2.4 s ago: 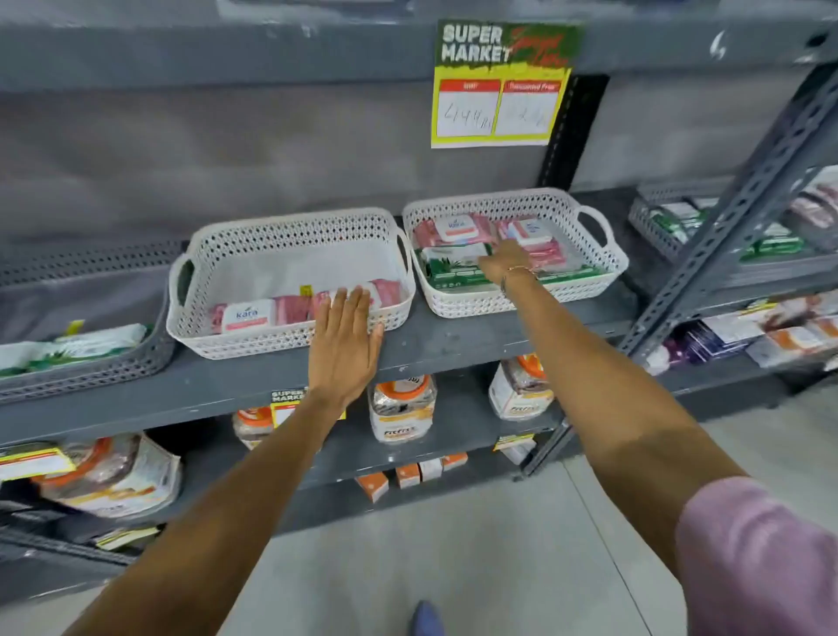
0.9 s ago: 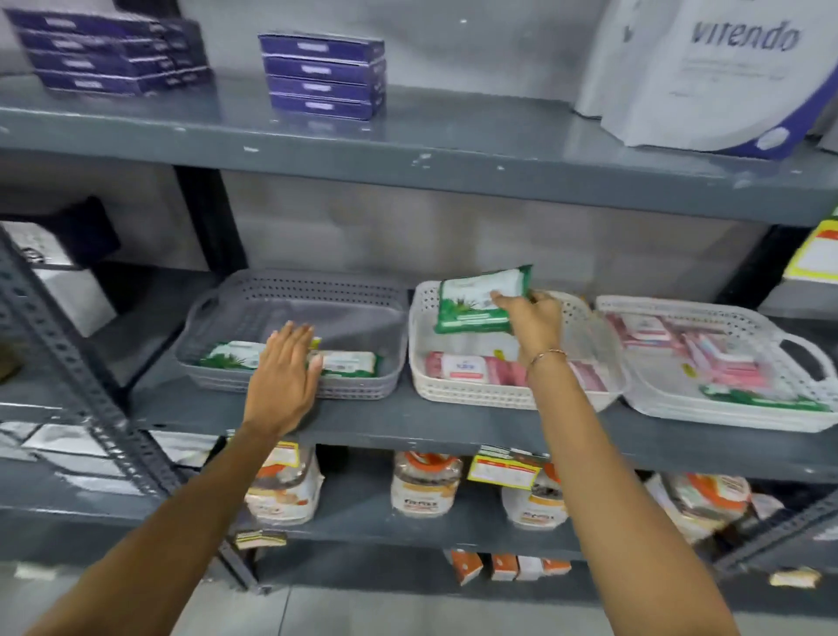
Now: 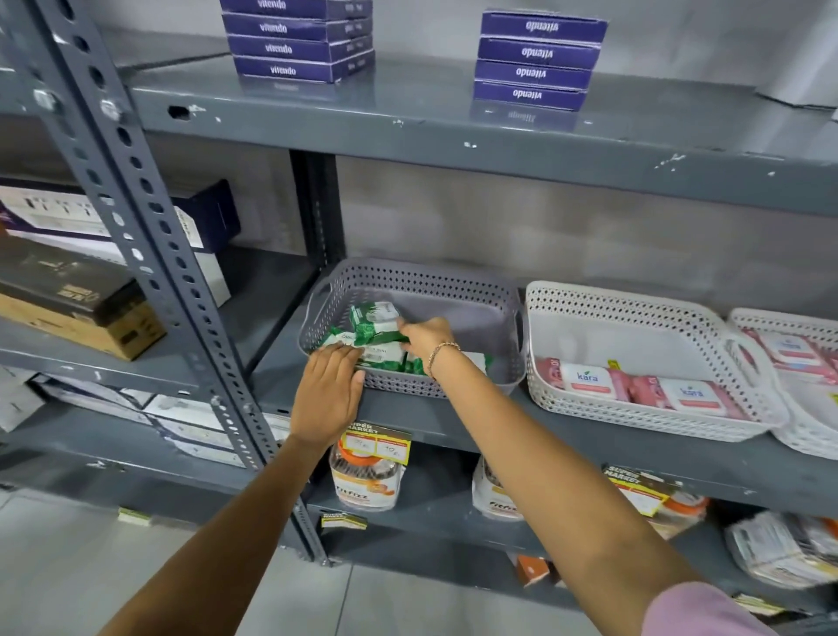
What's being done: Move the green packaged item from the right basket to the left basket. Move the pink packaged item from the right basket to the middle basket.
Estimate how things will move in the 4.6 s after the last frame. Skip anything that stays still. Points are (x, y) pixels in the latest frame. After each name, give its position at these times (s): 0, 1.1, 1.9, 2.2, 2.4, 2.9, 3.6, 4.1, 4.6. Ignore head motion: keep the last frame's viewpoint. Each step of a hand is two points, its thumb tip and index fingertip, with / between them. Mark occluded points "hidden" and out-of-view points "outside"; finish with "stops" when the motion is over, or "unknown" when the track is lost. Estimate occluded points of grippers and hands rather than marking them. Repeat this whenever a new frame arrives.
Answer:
green wipes pack: outside outside outside (756, 349) (609, 325) (473, 334) stops
left hand: (359, 367)/(355, 354) (752, 434)/(730, 421) (765, 431)/(741, 421) (644, 406)/(630, 388) (518, 385)/(505, 361) (417, 376)/(411, 382) (627, 387)/(622, 373) (691, 429)/(665, 410) (704, 426)/(674, 410)
right hand: (396, 324)/(399, 336) outside outside (779, 336)/(766, 337) (633, 315)/(636, 317) (480, 328)/(501, 319) (704, 335)/(700, 339) outside/(826, 362) (813, 344)/(828, 366)

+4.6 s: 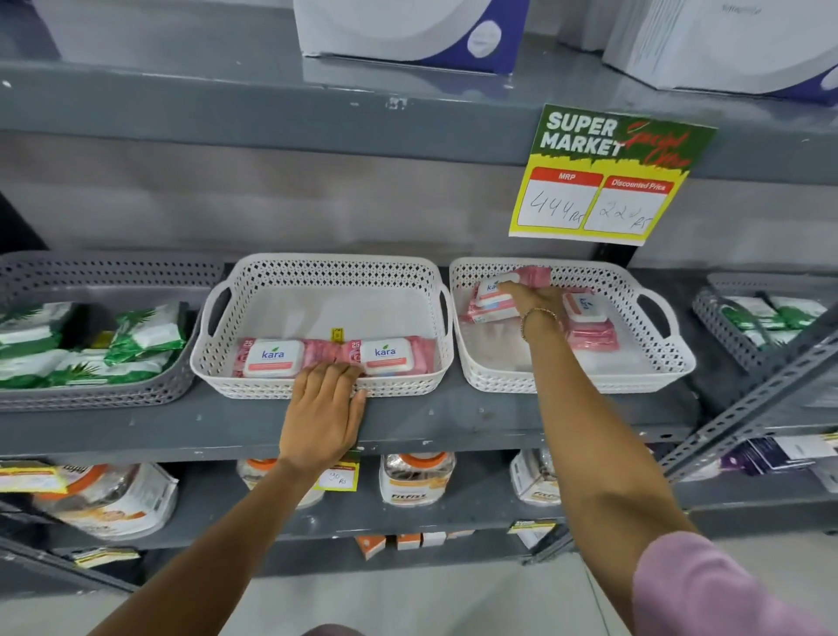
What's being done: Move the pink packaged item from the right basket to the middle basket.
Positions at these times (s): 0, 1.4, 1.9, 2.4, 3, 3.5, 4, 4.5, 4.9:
pink Kara wipes pack: (504, 295) (301, 314) (301, 314) (301, 314) (301, 314) (301, 314) (302, 303) (289, 317) (281, 314)
pink Kara wipes pack: (587, 317) (587, 317) (579, 312) (571, 305) (399, 296) (380, 313) (387, 312) (387, 312) (392, 301)
left hand: (359, 384)/(352, 371) (325, 369)/(323, 348) (426, 381)/(411, 367) (428, 380)/(419, 363) (264, 382)/(266, 357) (263, 360)/(270, 342) (279, 278)/(279, 314) (269, 284)/(249, 317) (391, 282)/(387, 297)
right hand: (497, 282)/(523, 301) (409, 283)/(403, 298) unknown

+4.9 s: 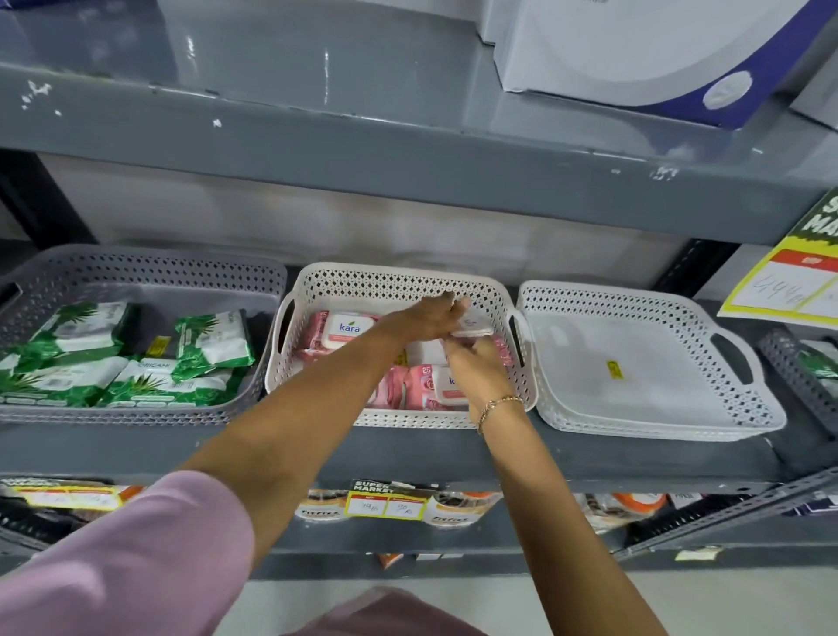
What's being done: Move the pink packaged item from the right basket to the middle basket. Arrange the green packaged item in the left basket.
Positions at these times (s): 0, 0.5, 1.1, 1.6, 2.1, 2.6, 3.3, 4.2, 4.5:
green wipes pack: (81, 329) (81, 329) (81, 329) (81, 329) (113, 329) (104, 319) (68, 323) stops
green wipes pack: (213, 342) (213, 342) (213, 342) (213, 342) (213, 342) (213, 342) (209, 342) (177, 333) (175, 331)
pink Kara wipes pack: (474, 330) (461, 320) (457, 330) (440, 337) stops
left hand: (468, 306)/(455, 319) (448, 300)/(434, 327) (435, 303)/(432, 339) (386, 308)/(391, 311) (93, 267)/(111, 289) (43, 268)/(65, 310) (189, 291)/(208, 323) (142, 299)/(163, 332) (133, 304)/(157, 327)
right hand: (449, 339)/(443, 337) (475, 324)/(464, 346) (482, 324)/(477, 346) (456, 322)/(451, 321) (83, 363)/(62, 369) (115, 327)/(88, 326) (172, 357)/(220, 343) (216, 334)/(203, 349) (204, 331)/(204, 349)

